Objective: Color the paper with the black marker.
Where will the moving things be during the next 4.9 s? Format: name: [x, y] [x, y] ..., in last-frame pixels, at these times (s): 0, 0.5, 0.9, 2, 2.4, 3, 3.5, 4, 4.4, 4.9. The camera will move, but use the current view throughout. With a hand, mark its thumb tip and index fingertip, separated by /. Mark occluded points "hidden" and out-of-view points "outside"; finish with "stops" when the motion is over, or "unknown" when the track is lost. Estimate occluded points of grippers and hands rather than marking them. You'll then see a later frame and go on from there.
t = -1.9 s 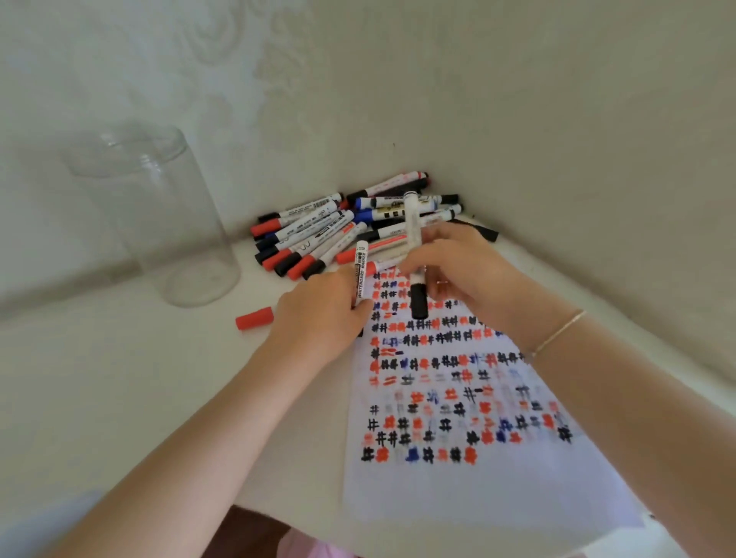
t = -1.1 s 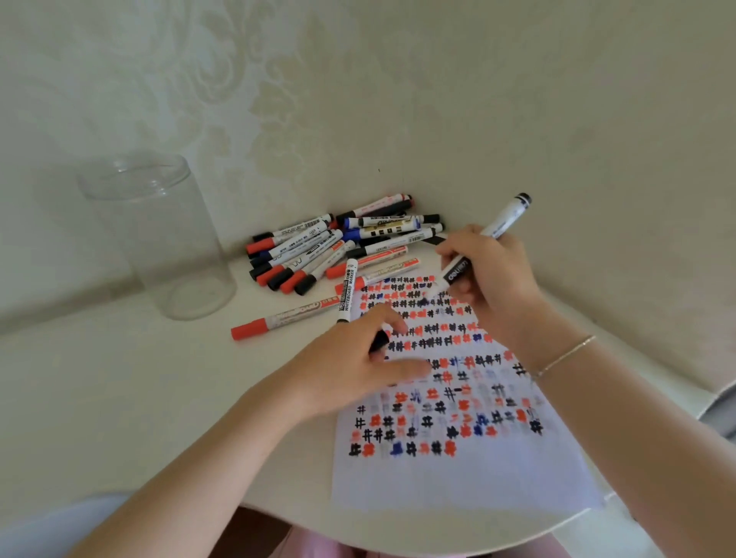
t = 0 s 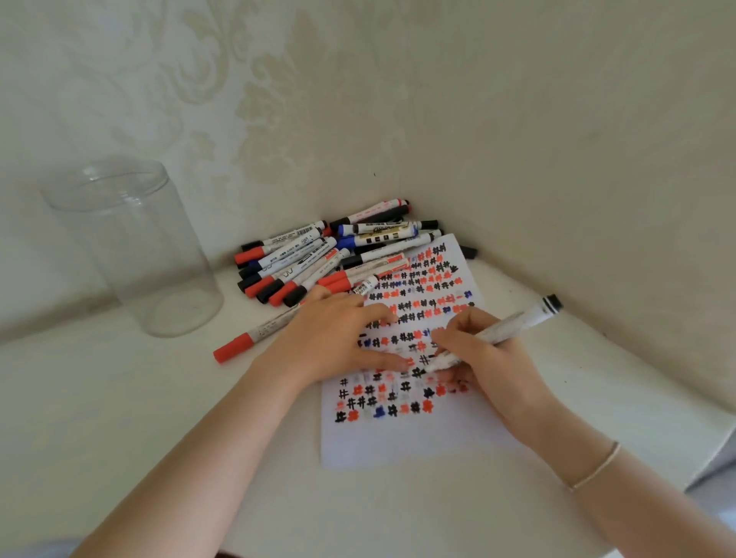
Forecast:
black marker with dark label: [492, 335] [511, 348] [513, 345] [505, 346] [506, 344] [529, 334] [465, 284] [431, 291] [381, 262] [52, 88]
left hand: [414, 366]/[401, 314] [409, 361]/[400, 313] [408, 361]/[400, 312] [408, 361]/[400, 312] [408, 361]/[400, 310] [407, 349]/[400, 302] [384, 312]/[392, 284] [375, 289]/[394, 299] [334, 256]/[336, 251] outside
right hand: [428, 335]/[445, 347] [454, 356]/[480, 372] [459, 357]/[479, 371] [454, 358]/[477, 374] [454, 356]/[480, 371] [461, 334]/[480, 350] [414, 273]/[421, 281] [380, 286]/[389, 294] [330, 254]/[335, 257] [302, 337]/[259, 307]

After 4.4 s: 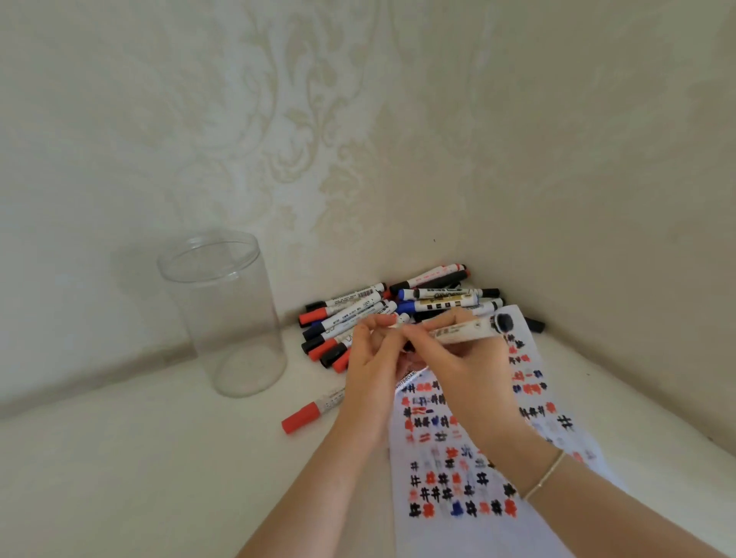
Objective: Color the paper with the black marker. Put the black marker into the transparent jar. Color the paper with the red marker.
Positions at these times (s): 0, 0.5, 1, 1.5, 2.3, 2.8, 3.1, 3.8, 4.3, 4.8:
black marker with dark label: [449, 335] [194, 187] [196, 212] [252, 303] [228, 327] stops
red marker with barcode: [331, 400] [331, 400] [321, 402] [321, 373] [440, 301] [643, 329] [596, 418] [589, 429] stops
left hand: [406, 329]/[406, 323] [164, 135]/[142, 78] [169, 161]/[164, 122] [237, 228]/[243, 241] [418, 330]/[424, 349] [447, 408]/[395, 430] [518, 429]/[469, 427] [531, 442]/[480, 435] stops
right hand: [407, 330]/[411, 334] [366, 408]/[327, 375] [338, 426]/[332, 413] [317, 387]/[314, 378] [367, 307]/[400, 319] [563, 313]/[617, 343] [532, 420]/[553, 438] [538, 437]/[571, 464] stops

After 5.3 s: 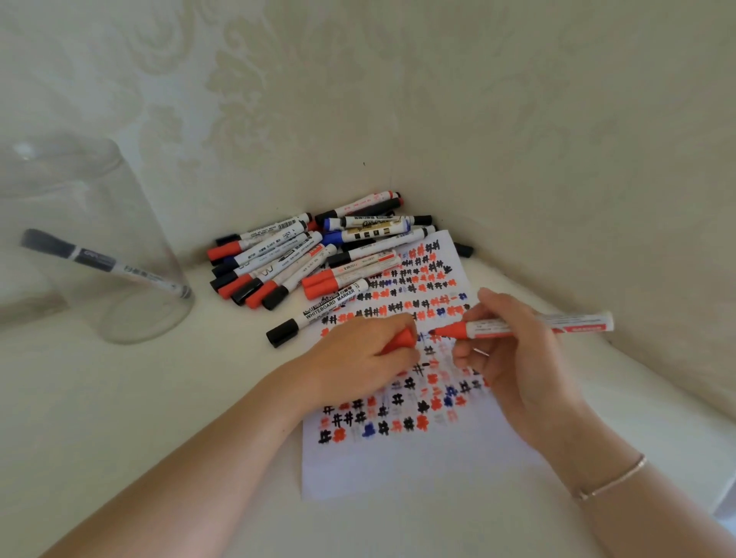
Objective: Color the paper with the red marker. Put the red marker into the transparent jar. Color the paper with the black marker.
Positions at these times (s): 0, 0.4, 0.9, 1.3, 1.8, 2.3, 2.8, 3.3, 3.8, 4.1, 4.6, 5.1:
red marker with barcode: [523, 327] [469, 331] [430, 303] [283, 179] outside [215, 298] stops
black whiteboard marker with barcode: [319, 312] [319, 312] [319, 312] [319, 312] [279, 314] [228, 282] [309, 269] [350, 276] [401, 238] [481, 256] [519, 335] [517, 344]
transparent plastic jar: [92, 239] [92, 239] [92, 239] [92, 239] [92, 239] [92, 253] [143, 285] [175, 284] [171, 270] stops
left hand: [421, 347]/[408, 358] [421, 350]/[420, 360] [380, 243]/[377, 317] [235, 152]/[229, 169] outside [97, 109]/[81, 154] [171, 239]/[145, 237] [248, 241]/[222, 139] [376, 261]/[375, 277] [446, 301]/[410, 351] [432, 350]/[394, 361] [427, 360]/[391, 356]
right hand: [470, 292]/[468, 319] [414, 317]/[427, 332] [417, 278]/[407, 305] [303, 139]/[298, 189] [280, 313]/[251, 296] [228, 279]/[209, 256] [287, 269]/[284, 243] [340, 281]/[337, 258] [408, 224]/[405, 229] [402, 258]/[429, 276] [460, 354]/[486, 360] [461, 355]/[487, 369]

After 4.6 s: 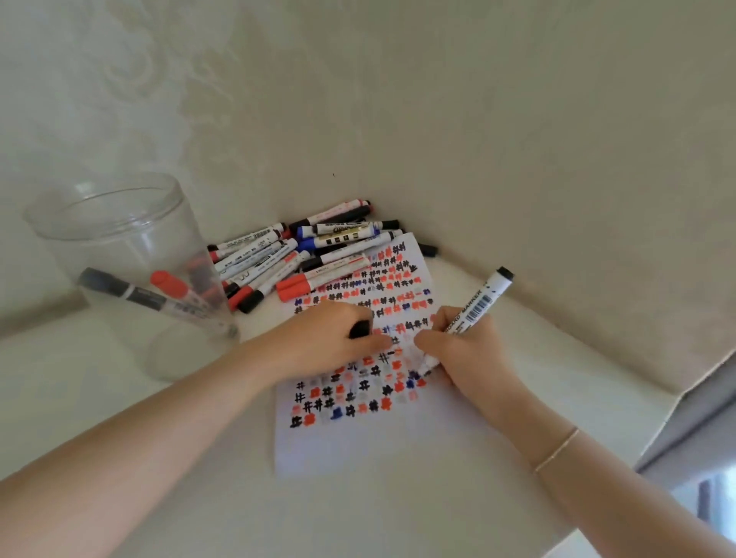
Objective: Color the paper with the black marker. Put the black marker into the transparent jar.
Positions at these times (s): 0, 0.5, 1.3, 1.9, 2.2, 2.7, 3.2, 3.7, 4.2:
black whiteboard marker with barcode: [467, 319] [468, 328] [468, 330] [451, 270] [438, 270] [409, 264] [180, 57] [97, 177] [158, 275]
red-capped white marker: [322, 270] [322, 270] [322, 270] [322, 270] [322, 270] [322, 270] [322, 270] [290, 282] [306, 276]
left hand: [394, 339]/[362, 352] [391, 349]/[359, 348] [388, 349]/[359, 349] [378, 322]/[387, 319] [375, 319]/[384, 313] [362, 255]/[384, 293] outside/[133, 74] [105, 145]/[84, 144] [149, 232]/[146, 233]
right hand: [420, 341]/[440, 343] [422, 343]/[442, 352] [427, 351]/[447, 363] [398, 256]/[402, 276] [393, 260]/[401, 278] [362, 263]/[362, 273] [299, 80]/[278, 157] [295, 274]/[285, 259] [292, 281]/[298, 277]

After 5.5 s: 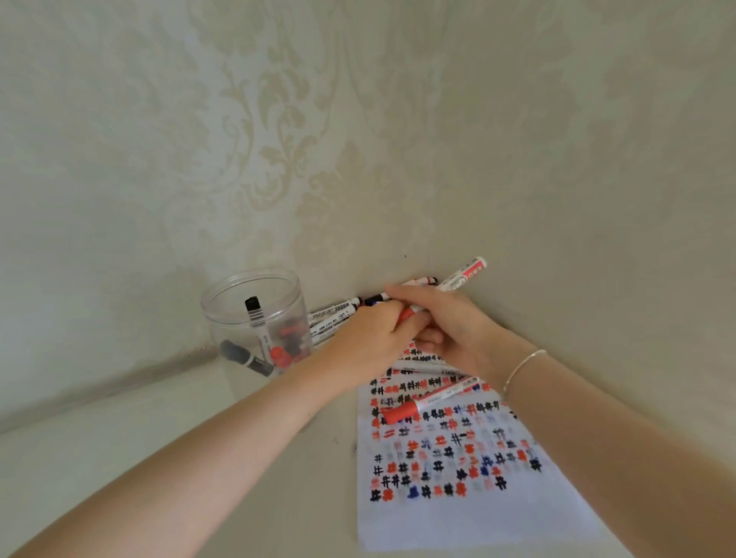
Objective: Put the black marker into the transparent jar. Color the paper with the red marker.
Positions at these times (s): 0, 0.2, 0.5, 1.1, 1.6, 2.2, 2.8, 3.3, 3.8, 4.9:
red-capped white marker: [443, 288] [449, 284] [469, 307] [558, 397] [562, 416] [572, 414] [571, 416] [594, 431] [545, 426] [510, 425]
left hand: [428, 307]/[425, 331] [432, 309]/[431, 345] [451, 320]/[428, 350] [480, 419]/[468, 417] [495, 429]/[459, 420] [495, 431]/[458, 421] [485, 420]/[464, 415] [488, 420]/[494, 403] [498, 426]/[510, 408] [477, 387]/[465, 438]
right hand: [387, 294]/[408, 308] [401, 295]/[420, 307] [421, 303]/[443, 331] [509, 399]/[517, 414] [516, 430]/[532, 445] [523, 430]/[545, 445] [522, 430]/[540, 445] [542, 407]/[543, 418] [505, 421]/[507, 416] [512, 401]/[528, 441]

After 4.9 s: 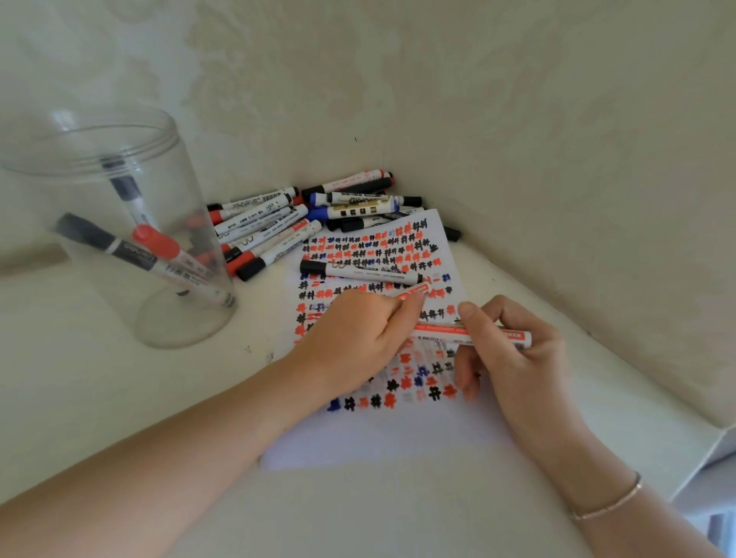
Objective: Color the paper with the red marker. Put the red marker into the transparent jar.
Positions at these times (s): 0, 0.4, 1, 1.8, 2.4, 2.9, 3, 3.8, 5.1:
red-capped white marker: [454, 334] [323, 156] [54, 29] [142, 169] [186, 241] stops
red-capped white marker: [412, 292] [412, 292] [285, 242] [317, 145] [451, 162] [525, 271] [519, 304] [530, 323] [534, 324]
left hand: [423, 290]/[402, 347] [327, 119]/[288, 75] outside [306, 164]/[322, 125] [412, 207]/[395, 251] [442, 317]/[400, 318] [459, 342]/[413, 328] [464, 361]/[414, 336] [463, 361]/[414, 338]
right hand: [461, 306]/[474, 350] [414, 273]/[399, 251] [286, 247]/[274, 227] [334, 153]/[315, 137] [362, 179]/[388, 198] [458, 281]/[470, 293] [462, 313]/[475, 324] [484, 336]/[516, 350] [480, 331]/[504, 349]

